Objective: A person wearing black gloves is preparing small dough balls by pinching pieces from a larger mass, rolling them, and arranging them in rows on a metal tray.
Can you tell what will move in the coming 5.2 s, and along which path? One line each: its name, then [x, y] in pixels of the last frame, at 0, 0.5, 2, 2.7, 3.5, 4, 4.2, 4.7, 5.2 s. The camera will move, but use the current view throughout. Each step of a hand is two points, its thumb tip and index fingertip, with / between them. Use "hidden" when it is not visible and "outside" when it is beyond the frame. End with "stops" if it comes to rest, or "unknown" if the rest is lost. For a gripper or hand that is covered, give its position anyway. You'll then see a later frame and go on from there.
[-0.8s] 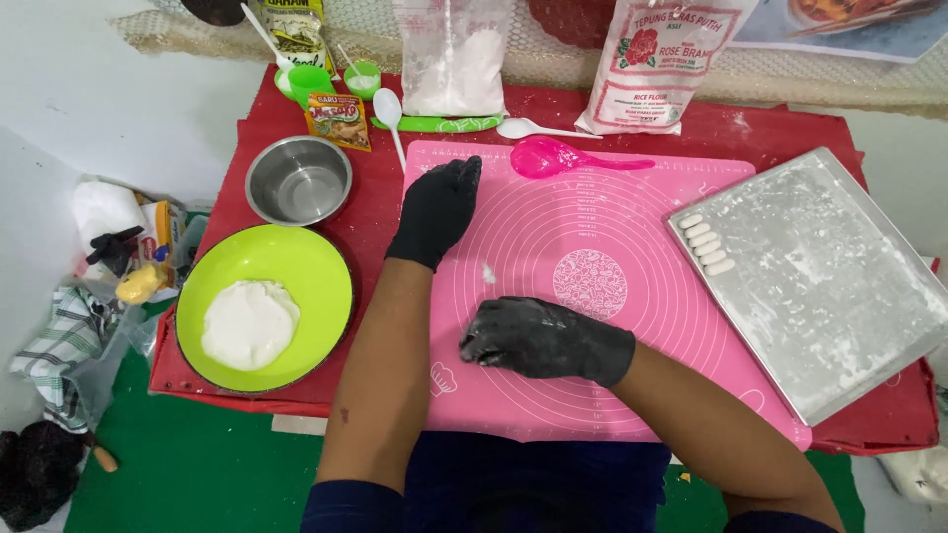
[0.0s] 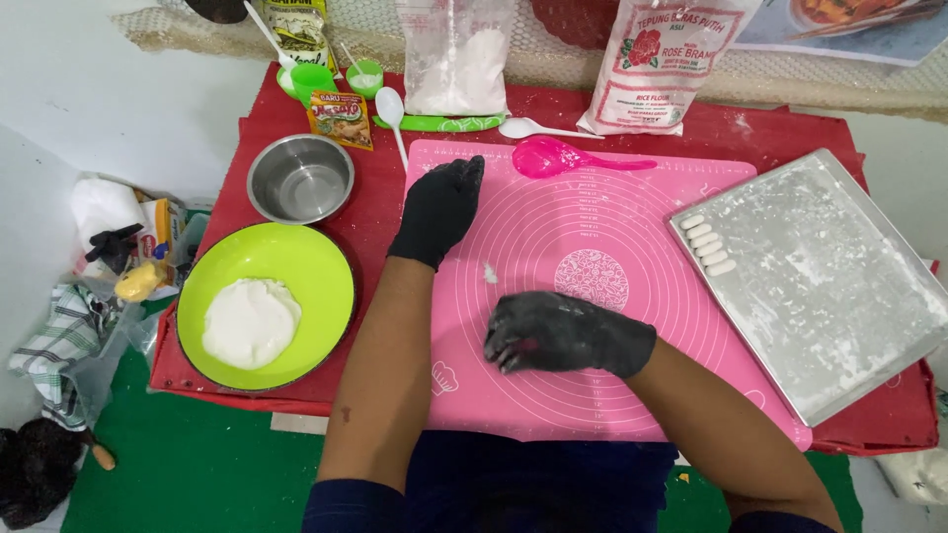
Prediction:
small white dough piece: hidden [502, 368] [555, 272] hidden hidden hidden hidden hidden hidden
left hand: [482, 165]/[473, 174] [485, 163]/[475, 173] [485, 170]/[473, 169] [484, 173]/[475, 168] [511, 187]/[506, 189] stops
right hand: [486, 356]/[487, 341] [497, 391]/[493, 369] [538, 290]/[543, 274] [567, 252]/[562, 240] [545, 240]/[532, 231] [556, 237]/[542, 218] [552, 246]/[532, 229] [544, 232]/[538, 221] [561, 230]/[552, 221]

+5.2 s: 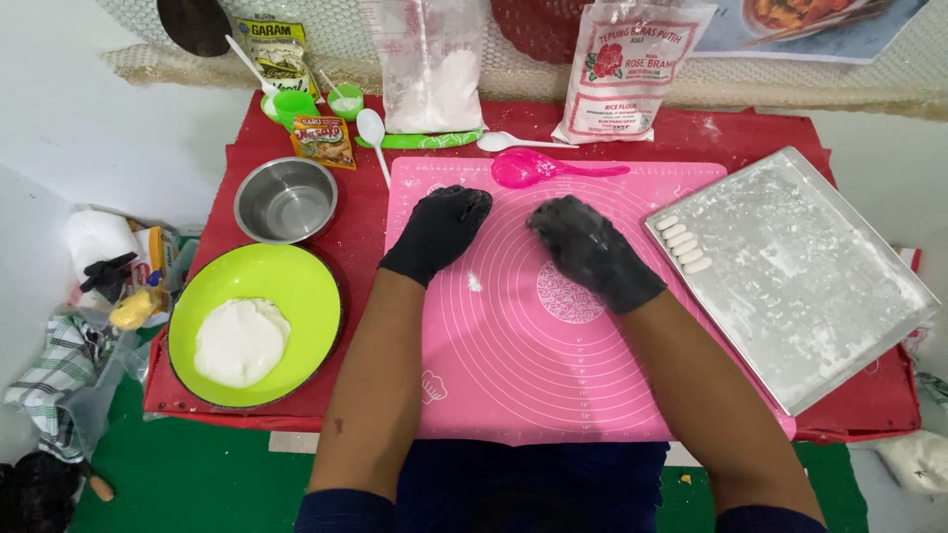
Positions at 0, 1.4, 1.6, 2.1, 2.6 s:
right hand: [540, 237]/[531, 228] [519, 248]/[503, 244] [534, 221]/[525, 212] [534, 230]/[532, 224] [526, 302]/[527, 276]

